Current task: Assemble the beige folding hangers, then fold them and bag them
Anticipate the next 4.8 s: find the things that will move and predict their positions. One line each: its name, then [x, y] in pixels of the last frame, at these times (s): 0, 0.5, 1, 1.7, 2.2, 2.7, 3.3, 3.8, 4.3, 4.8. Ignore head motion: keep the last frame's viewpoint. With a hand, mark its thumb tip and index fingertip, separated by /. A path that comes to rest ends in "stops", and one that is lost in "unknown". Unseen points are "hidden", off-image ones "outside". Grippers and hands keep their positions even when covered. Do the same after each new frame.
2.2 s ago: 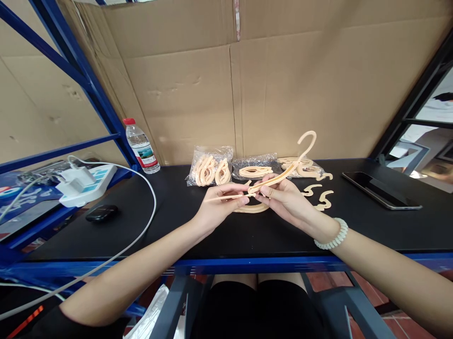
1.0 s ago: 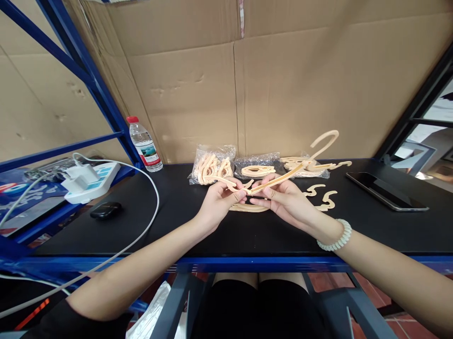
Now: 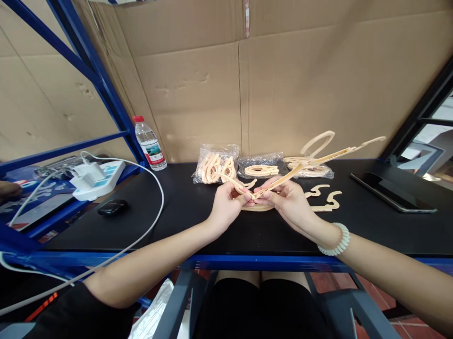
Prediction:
beige folding hanger: [303, 166] [297, 163] [299, 163] [303, 163] [300, 159] [281, 170] [266, 176] [270, 191] [266, 199] [265, 176]
beige hanger end piece: [239, 186] [238, 186] [239, 187] [235, 187] [241, 170] hidden hidden hidden hidden hidden
left hand: [257, 195]/[246, 194] [255, 198]/[248, 196] [256, 197]/[249, 194] [260, 191]/[256, 193] [270, 191]/[259, 180] [257, 201]/[266, 180] [235, 167]/[229, 162] [239, 171]/[228, 162] [256, 185]/[250, 174] [257, 165]/[255, 154]
right hand: [260, 192]/[264, 188] [260, 193]/[262, 188] [261, 192]/[264, 188] [263, 188]/[267, 184] [264, 190]/[266, 187] [277, 169]/[268, 180] [302, 157]/[306, 149] [292, 163]/[294, 143] [271, 182]/[265, 169] [262, 171]/[262, 170]

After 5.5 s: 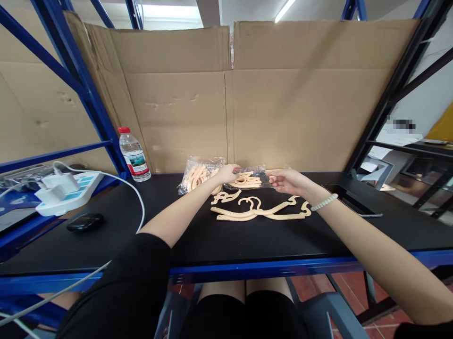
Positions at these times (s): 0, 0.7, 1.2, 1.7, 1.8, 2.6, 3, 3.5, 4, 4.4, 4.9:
beige folding hanger: [258, 211] [258, 211] [258, 211] [255, 213] [255, 213] [259, 202] [270, 207] [274, 201] [274, 199] stops
beige hanger end piece: [226, 199] [226, 199] [226, 199] [229, 201] [227, 202] [221, 194] [217, 192] [221, 196] stops
left hand: [245, 172]/[244, 168] [219, 223]/[227, 214] [218, 200]/[221, 199] [224, 200]/[225, 201] [223, 199]/[221, 199] [229, 199]/[225, 200] [228, 200]/[223, 196] [235, 206]/[229, 205] [237, 214]/[230, 209] [232, 214]/[228, 209] [231, 211]/[229, 207]
right hand: [269, 175]/[267, 176] [293, 201]/[285, 197] [276, 194]/[272, 196] [238, 219]/[242, 220] [240, 217]/[244, 220] [244, 213]/[241, 215] [244, 211]/[247, 215] [250, 209]/[240, 211] [251, 214]/[245, 218] [249, 214]/[243, 217] [247, 211]/[242, 213]

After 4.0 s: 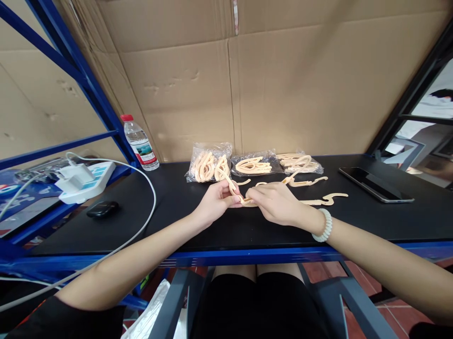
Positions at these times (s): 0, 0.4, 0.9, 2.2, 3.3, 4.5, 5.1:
beige folding hanger: [285, 184] [283, 182] [287, 183] [269, 165] [271, 188] [270, 225] [277, 221]
beige hanger end piece: [231, 185] [231, 185] [230, 183] [205, 179] [195, 197] hidden hidden
left hand: [246, 199]/[238, 195] [240, 199]/[236, 195] [240, 196]/[237, 193] [236, 182]/[231, 180] [225, 199]/[205, 190] [231, 201]/[229, 195] [257, 203]/[248, 189]
right hand: [261, 200]/[254, 204] [258, 200]/[252, 203] [256, 197]/[251, 199] [278, 185]/[279, 191] [313, 200]/[303, 195] [307, 190]/[303, 180] [279, 202]/[274, 185]

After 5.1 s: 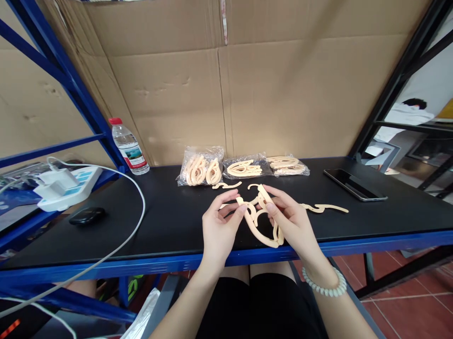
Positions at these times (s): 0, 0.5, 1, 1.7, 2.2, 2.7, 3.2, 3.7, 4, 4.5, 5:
beige folding hanger: [265, 222] [262, 207] [261, 203] [244, 162] [244, 166] stops
beige folding hanger: [260, 196] [260, 196] [260, 196] [260, 196] [260, 196] [258, 204] [266, 193] [273, 188] [269, 184] stops
beige hanger end piece: [227, 186] [227, 186] [227, 186] [227, 186] [228, 185] [228, 189] [220, 182] [212, 189] [217, 186] [219, 187] [221, 189]
left hand: [246, 205]/[238, 192] [255, 205]/[246, 188] [257, 203]/[255, 188] [233, 161]/[238, 153] [221, 184]/[226, 180] [228, 192]/[228, 193] [233, 188]/[224, 187] [234, 197]/[228, 191] [235, 197]/[231, 194] stops
right hand: [267, 203]/[262, 187] [268, 204]/[263, 192] [263, 205]/[255, 200] [250, 155]/[249, 160] [255, 164]/[254, 164] [236, 211]/[234, 209] [248, 200]/[245, 203] [245, 196]/[242, 195] [242, 197]/[244, 203] [243, 198]/[240, 204] [242, 201]/[241, 209]

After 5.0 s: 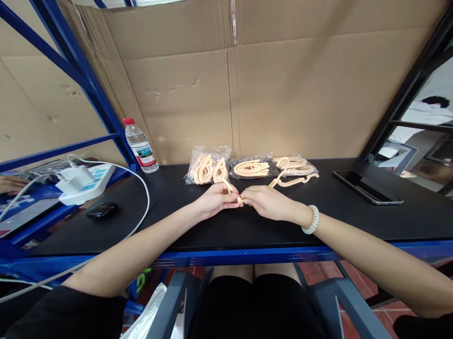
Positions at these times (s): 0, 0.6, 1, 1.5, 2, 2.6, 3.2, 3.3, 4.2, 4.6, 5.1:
beige folding hanger: [276, 182] [280, 182] [281, 183] [284, 189] [281, 194] [257, 195] [260, 196] [262, 194] [257, 196] [258, 200] [262, 198]
beige hanger end piece: [229, 187] [227, 185] [228, 185] [228, 187] [226, 182] [206, 174] hidden hidden hidden hidden hidden
left hand: [243, 197]/[237, 195] [244, 197]/[235, 195] [240, 196]/[235, 194] [239, 195]/[239, 194] [243, 195]/[237, 187] [221, 188]/[217, 170] [217, 196]/[227, 194] [218, 195]/[225, 193] [220, 194]/[221, 192] [220, 193]/[221, 191] [235, 196]/[233, 188]
right hand: [248, 200]/[247, 208] [252, 200]/[246, 205] [249, 199]/[245, 204] [246, 197]/[246, 202] [244, 193]/[239, 193] [273, 190]/[264, 190] [316, 197]/[327, 190] [324, 194]/[328, 186] [294, 201]/[289, 186] [297, 198]/[295, 197] [272, 196]/[272, 197]

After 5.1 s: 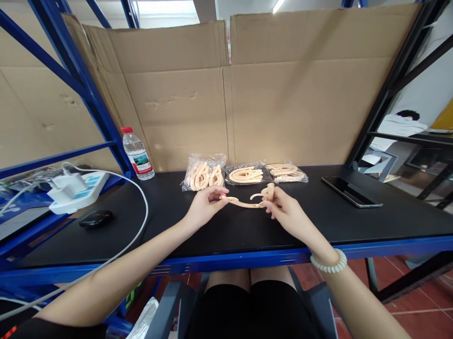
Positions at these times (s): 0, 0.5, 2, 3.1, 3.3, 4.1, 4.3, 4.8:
beige folding hanger: [246, 172] [246, 172] [246, 172] [250, 169] [251, 169] [256, 170] [261, 167] [251, 184]
beige folding hanger: [256, 203] [243, 185] [244, 192] [250, 177] stops
left hand: [230, 201]/[229, 194] [239, 180]/[235, 175] [243, 188]/[250, 182] [249, 180]/[250, 165] [249, 181]/[251, 164] [243, 185]/[250, 165] [245, 182]/[250, 164] [243, 178]/[246, 158]
right hand: [265, 201]/[265, 202] [247, 182]/[245, 185] [253, 184]/[253, 184] [253, 176]/[250, 167] [253, 176]/[249, 163] [267, 168]/[260, 167] [269, 168]/[262, 166] [255, 190]/[250, 179]

